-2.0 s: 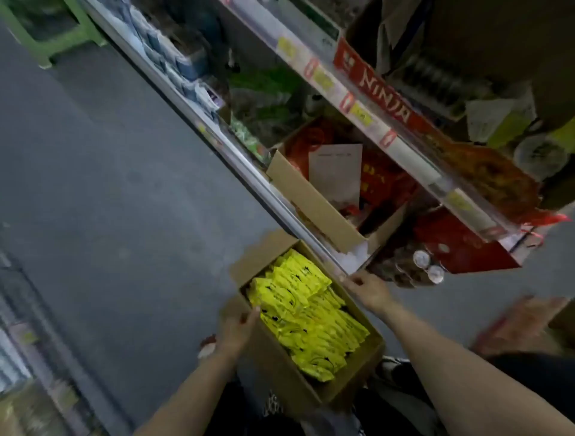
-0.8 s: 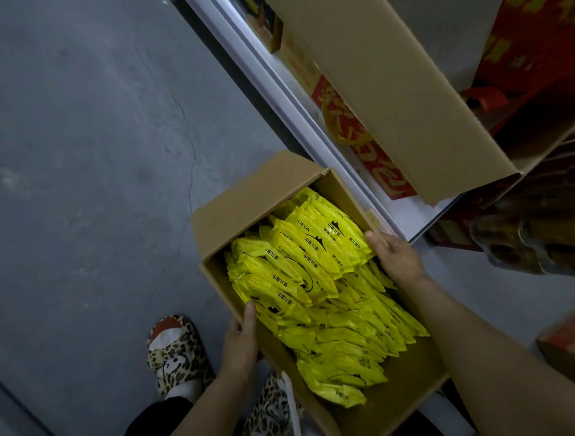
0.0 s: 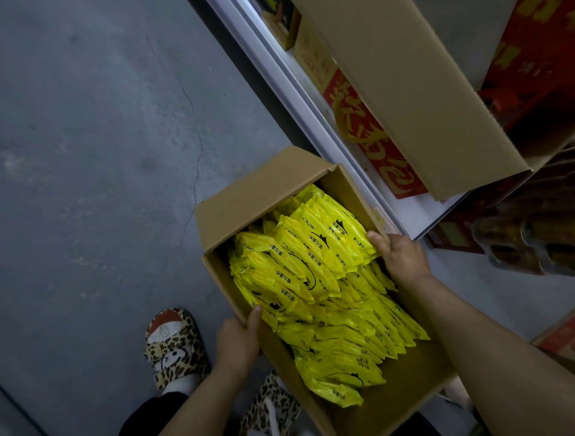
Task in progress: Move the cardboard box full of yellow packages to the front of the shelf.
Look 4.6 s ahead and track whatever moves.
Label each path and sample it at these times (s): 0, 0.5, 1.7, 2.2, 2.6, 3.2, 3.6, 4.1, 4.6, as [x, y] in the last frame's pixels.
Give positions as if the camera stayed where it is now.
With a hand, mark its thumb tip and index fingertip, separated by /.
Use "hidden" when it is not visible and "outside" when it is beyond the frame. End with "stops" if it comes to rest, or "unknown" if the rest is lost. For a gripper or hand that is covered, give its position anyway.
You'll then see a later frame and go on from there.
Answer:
open cardboard box of yellow packages: [325, 297] [258, 280] hidden hidden hidden hidden hidden hidden hidden
left hand: [260, 306]/[262, 333] [179, 302]/[174, 344] unknown
right hand: [370, 232]/[378, 248] [311, 198]/[331, 224] unknown

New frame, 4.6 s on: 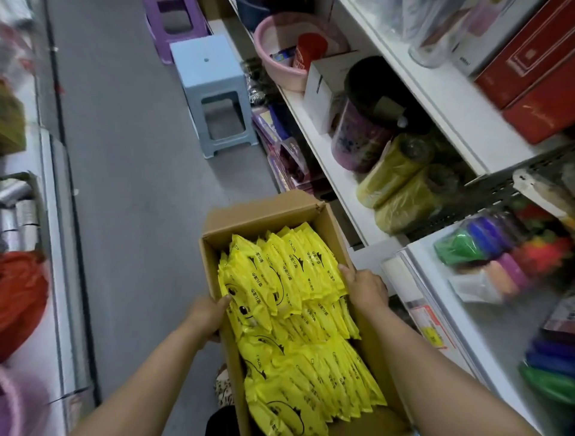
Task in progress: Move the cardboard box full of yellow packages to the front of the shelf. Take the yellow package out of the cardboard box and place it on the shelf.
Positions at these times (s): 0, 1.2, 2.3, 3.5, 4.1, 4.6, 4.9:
open cardboard box of yellow packages: [301, 324] [303, 334] [297, 355] [293, 354] stops
yellow duck package: hidden [224, 375] [224, 375] [228, 383] [218, 373] [264, 389] [294, 426]
left hand: [230, 296]/[225, 312] [230, 332]/[229, 351] [240, 356]/[225, 379] [245, 317]/[246, 299] [264, 298]/[259, 277] [295, 332]/[288, 328] [309, 351]/[306, 342]
right hand: [341, 265]/[352, 289] [366, 307]/[369, 322] [373, 336]/[390, 334] [253, 352]/[279, 333] [283, 339]/[296, 339] [294, 358]/[296, 350] [307, 360]/[318, 355]

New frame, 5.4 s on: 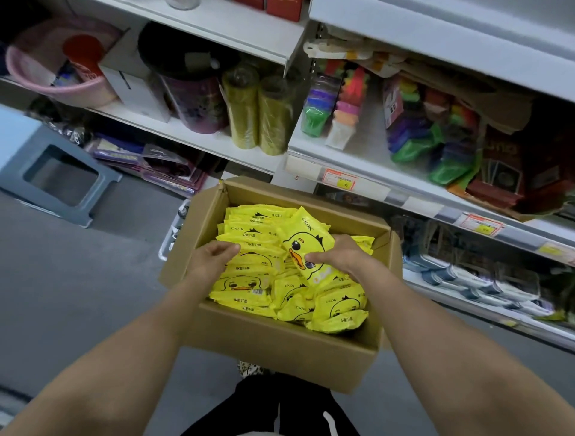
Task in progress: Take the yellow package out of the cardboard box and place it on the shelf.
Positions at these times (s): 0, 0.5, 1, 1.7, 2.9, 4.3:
yellow duck package: [308, 245] [305, 247] [313, 251] [376, 233] outside outside
yellow duck package: [247, 265] [244, 267] [248, 264] [295, 260] outside outside
left hand: [240, 246]/[237, 247] [248, 275]/[241, 263] [240, 282]/[247, 266] [311, 256]/[285, 228] outside outside
right hand: [302, 256]/[315, 246] [297, 252]/[312, 248] [305, 255]/[322, 248] [368, 248]/[378, 239] outside outside

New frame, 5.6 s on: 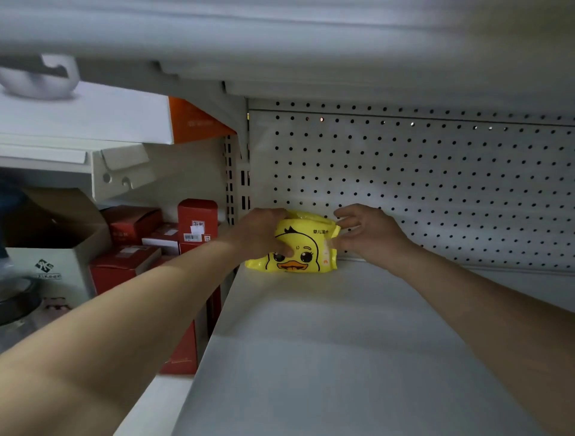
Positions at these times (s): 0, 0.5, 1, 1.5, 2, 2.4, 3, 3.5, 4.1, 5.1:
yellow duck package: [293, 248] [295, 247] [292, 230] stops
left hand: [293, 255]/[291, 220] [289, 254]/[274, 209] [288, 322]/[267, 254] outside outside outside outside outside unknown
right hand: [327, 245]/[332, 214] [346, 262]/[351, 234] [365, 336]/[366, 271] outside outside outside outside outside outside outside

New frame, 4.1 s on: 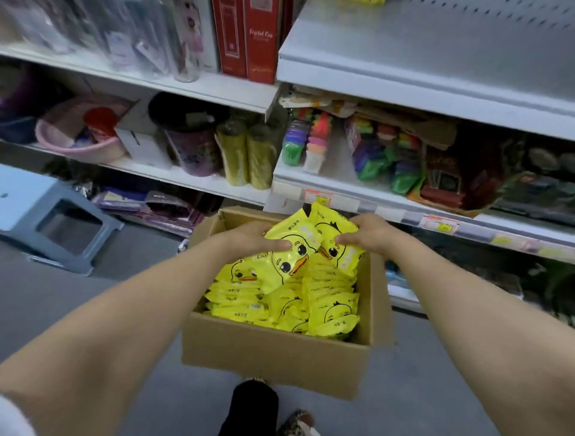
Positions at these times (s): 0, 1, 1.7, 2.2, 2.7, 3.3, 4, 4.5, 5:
yellow duck package: [287, 252] [332, 29] outside outside outside outside outside outside hidden
yellow duck package: [334, 238] [428, 67] [432, 22] [417, 23] [387, 14] outside outside stops
left hand: [293, 246]/[285, 239] [349, 33]/[326, 28] outside outside outside outside [323, 20]/outside [283, 163]/[279, 129] [251, 251]/[250, 237]
right hand: [334, 240]/[344, 240] [441, 61]/[451, 55] outside [425, 4]/outside outside outside [373, 24]/outside [333, 158]/[335, 124] [277, 234]/[281, 218]

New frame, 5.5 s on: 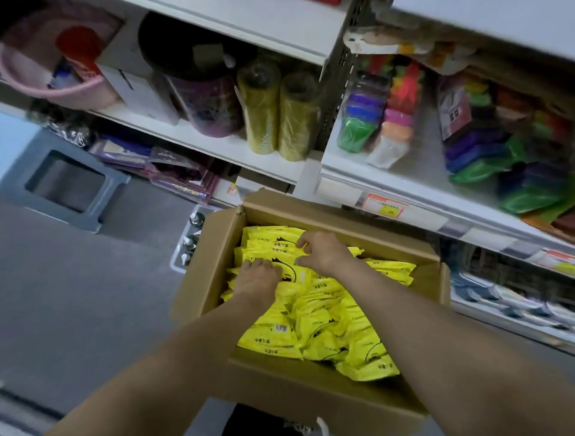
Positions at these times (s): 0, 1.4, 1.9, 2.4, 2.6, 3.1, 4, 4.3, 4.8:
yellow duck package: [268, 289] [493, 238] hidden outside outside outside outside stops
yellow duck package: [280, 265] outside hidden hidden hidden outside outside outside hidden
left hand: [273, 294]/[275, 271] [481, 266]/[484, 208] unknown
right hand: [294, 263]/[297, 247] [539, 327]/[557, 307] outside outside outside outside outside outside outside

